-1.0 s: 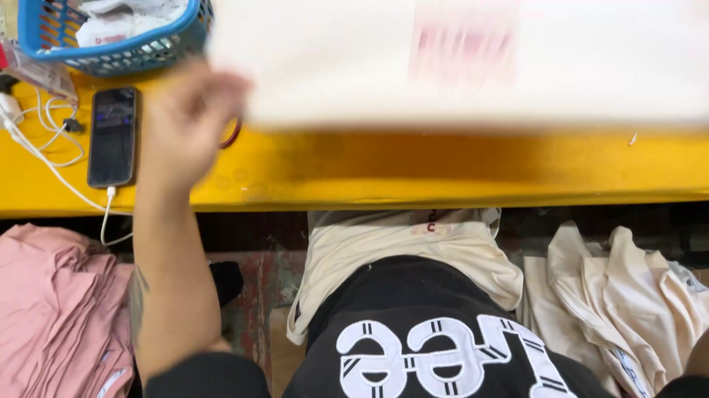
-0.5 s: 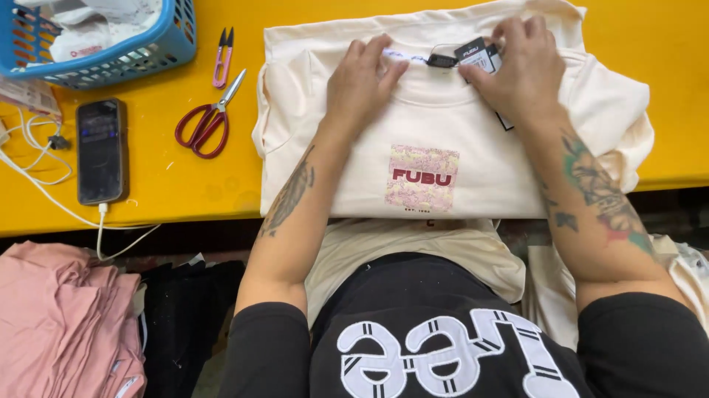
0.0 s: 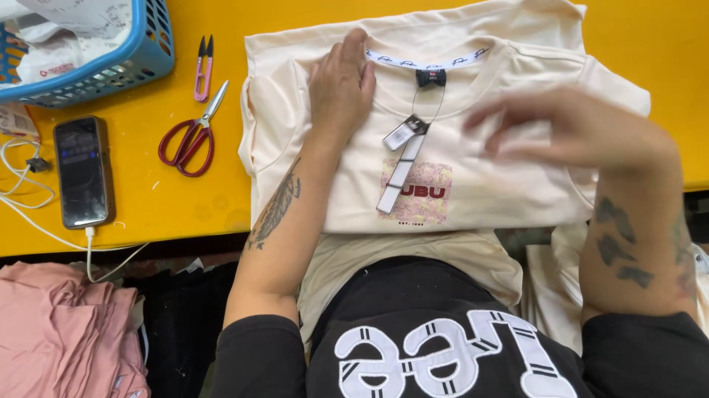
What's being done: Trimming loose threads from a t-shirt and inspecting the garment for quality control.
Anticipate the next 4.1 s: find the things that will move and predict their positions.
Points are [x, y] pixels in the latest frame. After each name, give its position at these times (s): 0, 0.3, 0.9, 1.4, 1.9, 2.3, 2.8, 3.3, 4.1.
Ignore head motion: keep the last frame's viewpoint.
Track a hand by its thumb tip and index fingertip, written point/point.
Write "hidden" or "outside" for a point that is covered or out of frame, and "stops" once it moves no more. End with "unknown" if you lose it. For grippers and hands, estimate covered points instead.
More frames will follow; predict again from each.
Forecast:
cream FUBU t-shirt: [434, 127] [432, 129] [423, 139] [420, 139] [416, 142] [425, 138] [414, 132] stops
pink thread snips: [204, 70] [204, 70] [204, 70] [204, 70] [217, 63] [230, 57] [371, 158] [378, 152] [374, 153]
left hand: [367, 66]/[366, 40] [368, 69]/[367, 44] [360, 64]/[363, 60] [362, 73]/[363, 59] unknown
right hand: [496, 158]/[465, 127] [481, 49]/[504, 36] [479, 156]/[480, 73] [450, 163]/[444, 130] [389, 147]/[393, 101] [397, 147]/[398, 102] [400, 135]/[397, 99] stops

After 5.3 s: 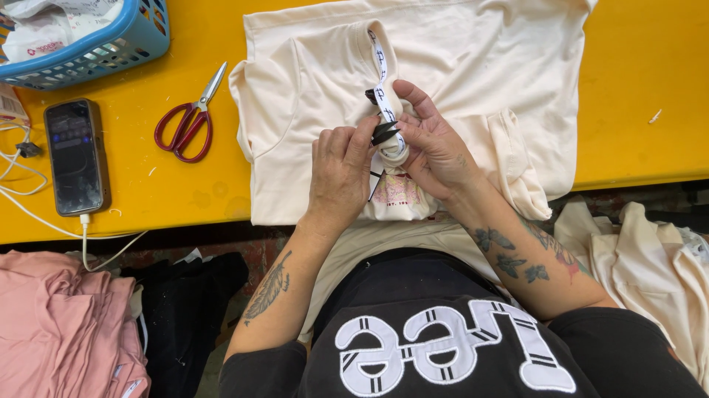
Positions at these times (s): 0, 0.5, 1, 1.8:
left hand: [372, 145]/[378, 112] [371, 145]/[374, 111] [369, 140]/[374, 109] [364, 141]/[365, 106]

